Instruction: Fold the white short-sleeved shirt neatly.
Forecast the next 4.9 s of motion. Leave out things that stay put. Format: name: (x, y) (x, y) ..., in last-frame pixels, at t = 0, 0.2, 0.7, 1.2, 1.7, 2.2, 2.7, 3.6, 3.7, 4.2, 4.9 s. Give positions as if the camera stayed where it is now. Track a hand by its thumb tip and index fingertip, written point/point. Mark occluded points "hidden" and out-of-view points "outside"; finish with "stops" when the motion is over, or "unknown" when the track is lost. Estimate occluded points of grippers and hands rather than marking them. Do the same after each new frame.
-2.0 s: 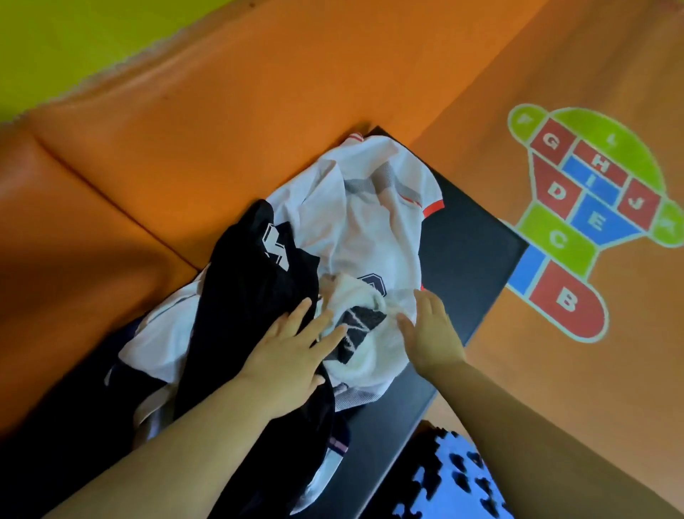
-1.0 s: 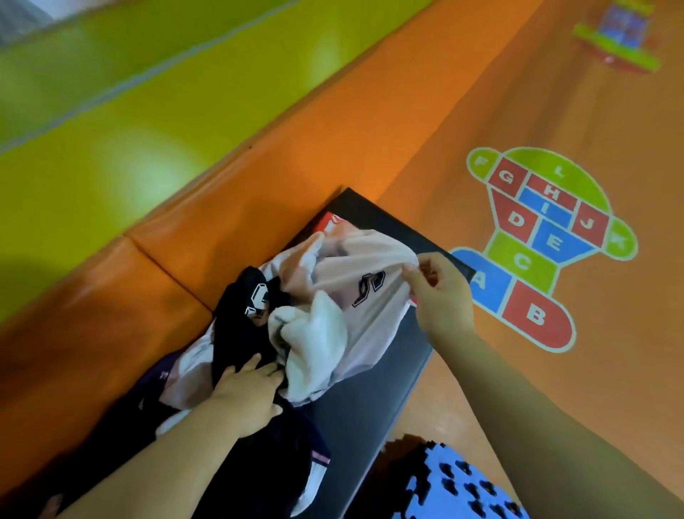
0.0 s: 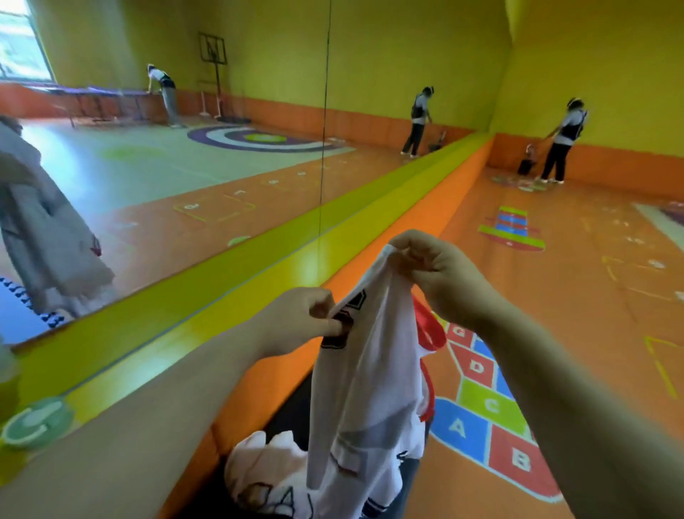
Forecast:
white short-sleeved shirt with red trim: (369, 391) (350, 395) (316, 422) (302, 437) (296, 451) (305, 438) (314, 408) (299, 340) (296, 338) (285, 374) (292, 386)
left hand: (344, 327)/(321, 323) (335, 334)/(305, 318) (311, 350)/(308, 347) (293, 315)/(308, 324) (269, 391)/(251, 381) (241, 338)/(251, 337) (209, 303)/(200, 302) (186, 191)/(165, 180) (190, 200)/(175, 174) (190, 232)/(194, 217) (198, 259)/(200, 245)
right hand: (383, 257)/(379, 259) (393, 255)/(387, 260) (337, 307)/(341, 305) (344, 350)/(338, 308) (330, 337)/(360, 334) (369, 352)/(373, 342) (397, 308)/(411, 305) (401, 204)/(428, 212) (397, 208)/(425, 212) (394, 285)/(390, 272) (409, 265)/(413, 260)

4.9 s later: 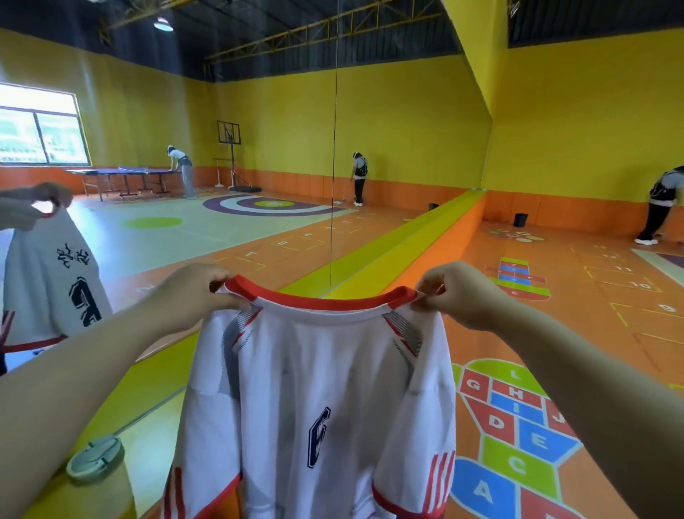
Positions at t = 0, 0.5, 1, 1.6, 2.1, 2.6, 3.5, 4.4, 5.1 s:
white short-sleeved shirt with red trim: (321, 412) (329, 354) (321, 348) (315, 345) (341, 359) (350, 420) (332, 421) (324, 395) (325, 417)
left hand: (254, 305)/(256, 294) (219, 215)/(225, 213) (233, 173)/(231, 203) (230, 180)/(224, 184) (262, 237)/(251, 246) (297, 286)/(286, 299) (257, 292)/(254, 294) (294, 232)/(294, 223) (265, 255)/(263, 272)
right hand: (409, 305)/(412, 301) (439, 217)/(434, 225) (461, 196)/(456, 205) (445, 208)/(448, 228) (440, 230)/(440, 248) (421, 297)/(425, 319) (420, 304)/(416, 304) (387, 236)/(372, 233) (399, 273)/(394, 289)

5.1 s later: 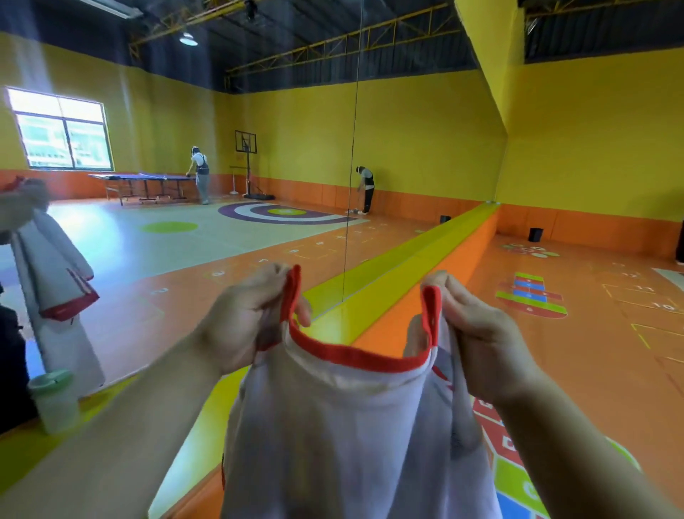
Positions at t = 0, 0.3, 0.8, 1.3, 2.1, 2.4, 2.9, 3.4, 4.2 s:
white short-sleeved shirt with red trim: (358, 433) (359, 437) (371, 447) (357, 456) (333, 439) (329, 429) (335, 408) (323, 410) (348, 400)
left hand: (299, 267)/(294, 283) (349, 279)/(346, 292) (364, 300)/(373, 304) (348, 348)/(354, 332) (340, 309)/(342, 293) (299, 288)/(313, 281) (276, 259)/(284, 252) (290, 244)/(292, 237) (304, 279)/(287, 263)
right hand: (437, 291)/(429, 306) (375, 294)/(377, 308) (379, 303)/(377, 311) (356, 337)/(358, 348) (346, 411)/(342, 409) (362, 397)/(380, 408) (392, 369)/(394, 371) (406, 412)/(403, 414) (478, 346)/(464, 347)

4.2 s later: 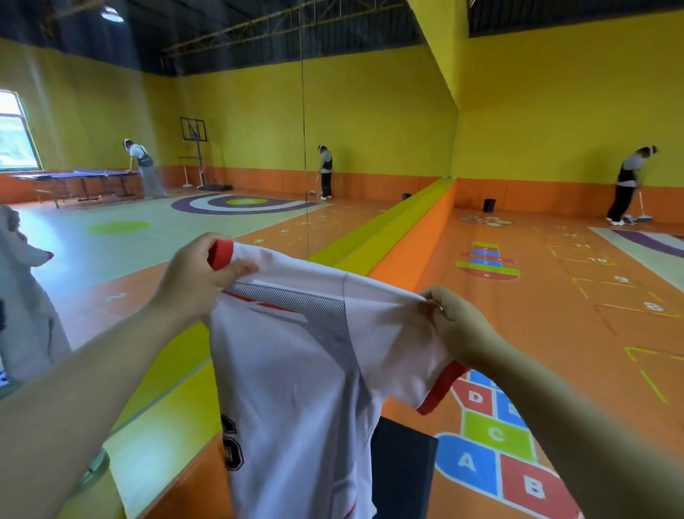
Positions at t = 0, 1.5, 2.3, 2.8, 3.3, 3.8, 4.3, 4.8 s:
white short-sleeved shirt with red trim: (310, 369) (377, 257) (358, 488) outside outside outside outside outside
left hand: (256, 259)/(238, 246) (318, 183)/(320, 175) outside outside outside outside outside outside
right hand: (426, 305)/(414, 307) (482, 209)/(471, 208) outside outside outside outside outside outside

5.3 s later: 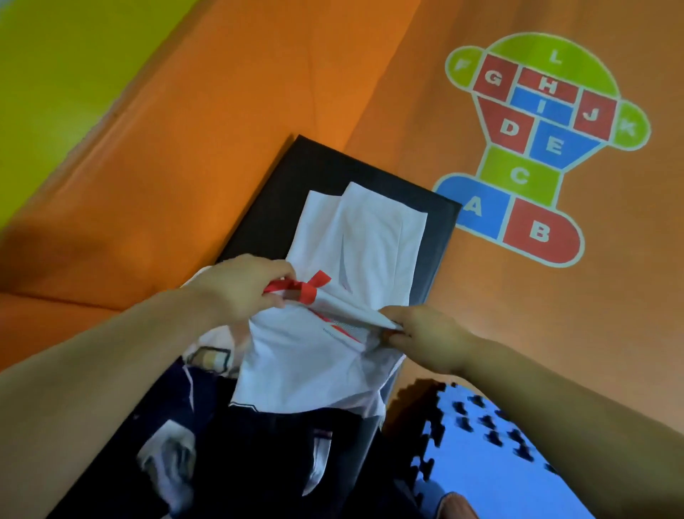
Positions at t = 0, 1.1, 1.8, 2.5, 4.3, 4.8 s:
white short-sleeved shirt with red trim: (337, 305) (352, 273) (349, 273) (369, 278) hidden (372, 265)
left hand: (289, 301)/(296, 287) (297, 307)/(291, 305) (278, 313)/(280, 313) (287, 265)/(293, 260) unknown
right hand: (385, 337)/(376, 336) (381, 335)/(398, 326) (378, 337)/(386, 346) (444, 327)/(467, 283) unknown

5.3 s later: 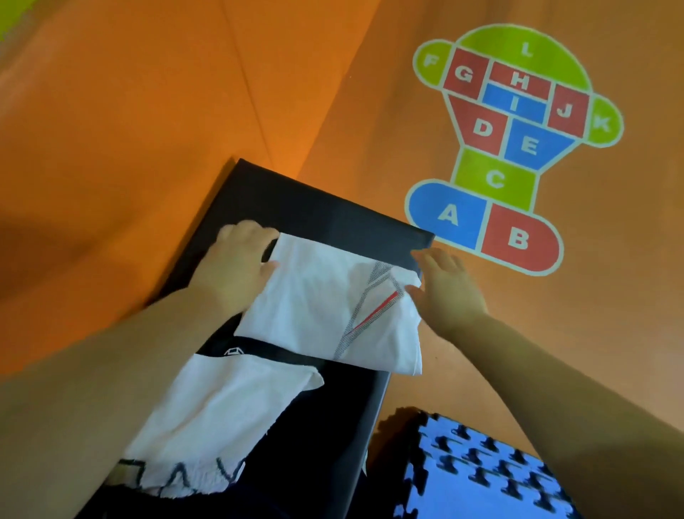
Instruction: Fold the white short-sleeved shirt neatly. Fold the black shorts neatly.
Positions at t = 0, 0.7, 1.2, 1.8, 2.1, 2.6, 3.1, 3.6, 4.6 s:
white short-sleeved shirt with red trim: (333, 303) (334, 277) (341, 278) stops
black shorts: (203, 507) (203, 507) (203, 507) (203, 507) (203, 507) outside outside outside hidden
left hand: (277, 258)/(278, 224) (280, 306)/(293, 274) (271, 385)/(275, 382) outside outside outside outside unknown
right hand: (407, 283)/(414, 247) (379, 321)/(370, 283) (343, 369)/(347, 351) outside outside outside outside unknown

